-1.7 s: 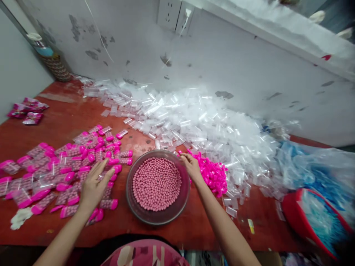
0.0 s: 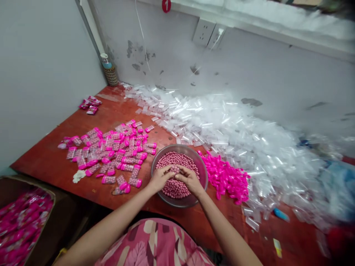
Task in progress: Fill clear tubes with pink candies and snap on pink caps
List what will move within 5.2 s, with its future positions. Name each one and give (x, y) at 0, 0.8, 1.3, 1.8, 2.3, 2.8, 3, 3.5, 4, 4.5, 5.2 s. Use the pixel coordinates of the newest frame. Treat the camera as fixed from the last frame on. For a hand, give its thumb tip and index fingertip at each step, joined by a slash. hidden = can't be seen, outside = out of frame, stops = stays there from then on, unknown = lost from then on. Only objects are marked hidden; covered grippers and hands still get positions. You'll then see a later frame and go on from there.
clear plastic tube: (175, 171) (183, 179) (183, 173) (189, 180) (209, 199) (187, 197) (188, 195) (190, 190) (186, 183) hidden hidden
pink cap: hidden hidden hidden (224, 198) (221, 202) (193, 197) (194, 195) (197, 192) (191, 183) hidden hidden
left hand: (174, 173)/(176, 165) (181, 180)/(184, 177) (183, 176)/(183, 172) (191, 182)/(191, 179) (209, 200)/(213, 199) (191, 200)/(196, 199) (192, 198)/(196, 197) (192, 191)/(197, 188) (188, 182)/(193, 180) (157, 161)/(157, 155) (189, 158)/(185, 149)
right hand: (177, 176)/(174, 166) (188, 181)/(188, 179) (208, 189)/(206, 183) (223, 198)/(224, 196) (220, 206)/(218, 196) (194, 202)/(190, 194) (193, 199)/(189, 187) (208, 188)/(200, 184) (194, 179)/(188, 177) (202, 146)/(200, 145) (208, 152)/(207, 148)

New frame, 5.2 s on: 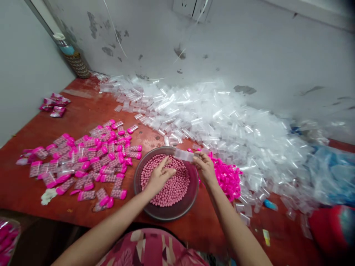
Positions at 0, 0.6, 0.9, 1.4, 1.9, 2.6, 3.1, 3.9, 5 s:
clear plastic tube: (190, 157) (179, 187) (165, 194) (161, 192) (163, 189) (160, 190) (173, 198) (175, 215) (162, 205)
pink cap: hidden hidden hidden hidden hidden hidden (219, 188) (182, 209) (168, 200)
clear plastic tube: (180, 154) (164, 161) (161, 155) (166, 170) stops
clear plastic tube: (184, 155) (168, 162) (165, 157) (170, 173) stops
left hand: (173, 170)/(170, 156) (158, 170)/(158, 166) (154, 166)/(155, 162) (154, 182)/(155, 168) (163, 196)/(167, 186) (161, 198)/(164, 186) (173, 203)/(175, 193) (179, 218)/(185, 214) (163, 206)/(168, 198)
right hand: (196, 158)/(196, 152) (183, 190)/(182, 186) (166, 195)/(166, 195) (161, 193)/(161, 188) (178, 191)/(175, 183) (191, 200)/(188, 191) (214, 187)/(217, 185) (187, 222)/(183, 209) (166, 221)/(170, 196)

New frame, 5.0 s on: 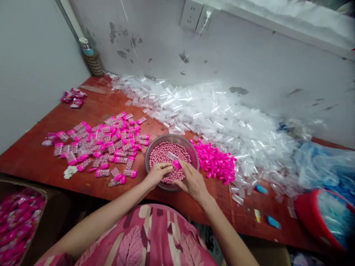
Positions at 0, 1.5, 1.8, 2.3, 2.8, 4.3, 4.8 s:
clear plastic tube: (171, 156) (174, 161) (177, 166) (165, 156) (159, 166) (169, 167) (178, 172)
clear plastic tube: (175, 158) (178, 159) (182, 160) (179, 158) (172, 155) stops
left hand: (174, 168)/(176, 166) (175, 161)/(178, 162) (177, 167)/(179, 167) (170, 153)/(171, 150) (152, 151)/(154, 148) (175, 168)/(175, 164) (185, 173)/(186, 170)
right hand: (175, 180)/(178, 161) (178, 161)/(177, 157) (187, 156)/(187, 156) (181, 158)/(179, 152) (161, 166)/(159, 167) (214, 172)/(213, 173) (212, 181)/(215, 181)

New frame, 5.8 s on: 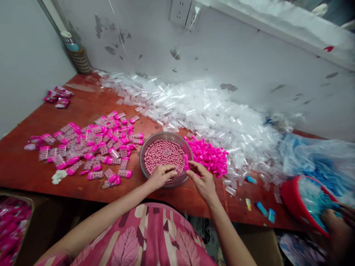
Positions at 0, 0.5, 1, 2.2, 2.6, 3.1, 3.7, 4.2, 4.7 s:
clear plastic tube: (167, 153) (167, 153) (167, 153) (168, 154) (165, 155) (159, 159) (163, 157) (166, 166) (168, 167)
pink cap: (186, 158) (180, 162) hidden (197, 176) stops
left hand: (176, 173)/(179, 169) (177, 171)/(181, 167) (178, 172)/(181, 171) (129, 144)/(126, 137) (149, 159)/(151, 156) (143, 156)/(145, 154) (160, 157)/(162, 154) (165, 168)/(168, 164) (172, 168)/(173, 164)
right hand: (188, 171)/(188, 162) (183, 174)/(181, 169) (184, 174)/(178, 160) (167, 152)/(173, 153) (165, 151)/(167, 152) (157, 159)/(158, 158) (164, 160)/(164, 153) (170, 169)/(168, 167) (201, 176)/(201, 172)

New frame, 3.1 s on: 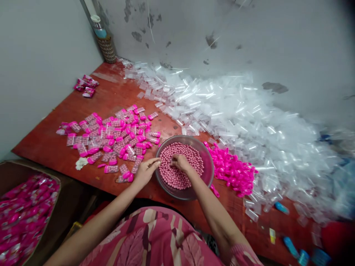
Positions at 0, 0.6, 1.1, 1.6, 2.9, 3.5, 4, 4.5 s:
clear plastic tube: (173, 163) (180, 166) (182, 177) (185, 178) (184, 187) (187, 176) (137, 153) hidden
pink cap: (215, 191) (215, 191) (215, 191) (216, 189) (196, 202) (191, 170) hidden hidden
left hand: (159, 163)/(161, 159) (177, 167)/(180, 163) (182, 181)/(185, 176) (191, 184)/(191, 177) (191, 198)/(189, 202) (190, 176)/(192, 177) (149, 151)/(145, 144) (168, 154)/(168, 148)
right hand: (172, 164)/(173, 163) (182, 173)/(182, 163) (187, 185)/(186, 181) (220, 193)/(221, 188) (193, 203)/(188, 186) (185, 180)/(193, 165) (205, 142)/(205, 138) (198, 133)/(199, 133)

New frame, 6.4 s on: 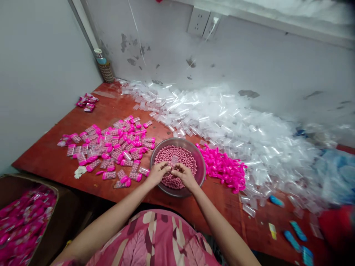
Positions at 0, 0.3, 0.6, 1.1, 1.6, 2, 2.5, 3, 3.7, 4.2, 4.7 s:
clear plastic tube: (171, 169) (178, 170) (178, 172) (175, 165) (183, 165) (188, 172) (180, 177) (176, 177) (177, 172) hidden hidden
pink cap: hidden hidden hidden hidden (224, 175) (206, 168) (184, 173) (182, 169) (178, 164) hidden hidden
left hand: (170, 168)/(173, 165) (176, 171)/(180, 167) (177, 173)/(181, 170) (176, 167)/(177, 162) (185, 166)/(186, 164) (190, 174)/(192, 169) (184, 181)/(182, 184) (180, 182)/(179, 185) (178, 168)/(180, 168) (145, 155)/(145, 148) (176, 167)/(178, 162)
right hand: (173, 171)/(173, 166) (181, 174)/(177, 167) (180, 177)/(179, 173) (202, 175)/(200, 172) (223, 177)/(220, 174) (207, 176)/(205, 169) (187, 182)/(183, 173) (182, 183)/(174, 169) (174, 175)/(179, 159) (173, 158)/(177, 157) (180, 164)/(180, 157)

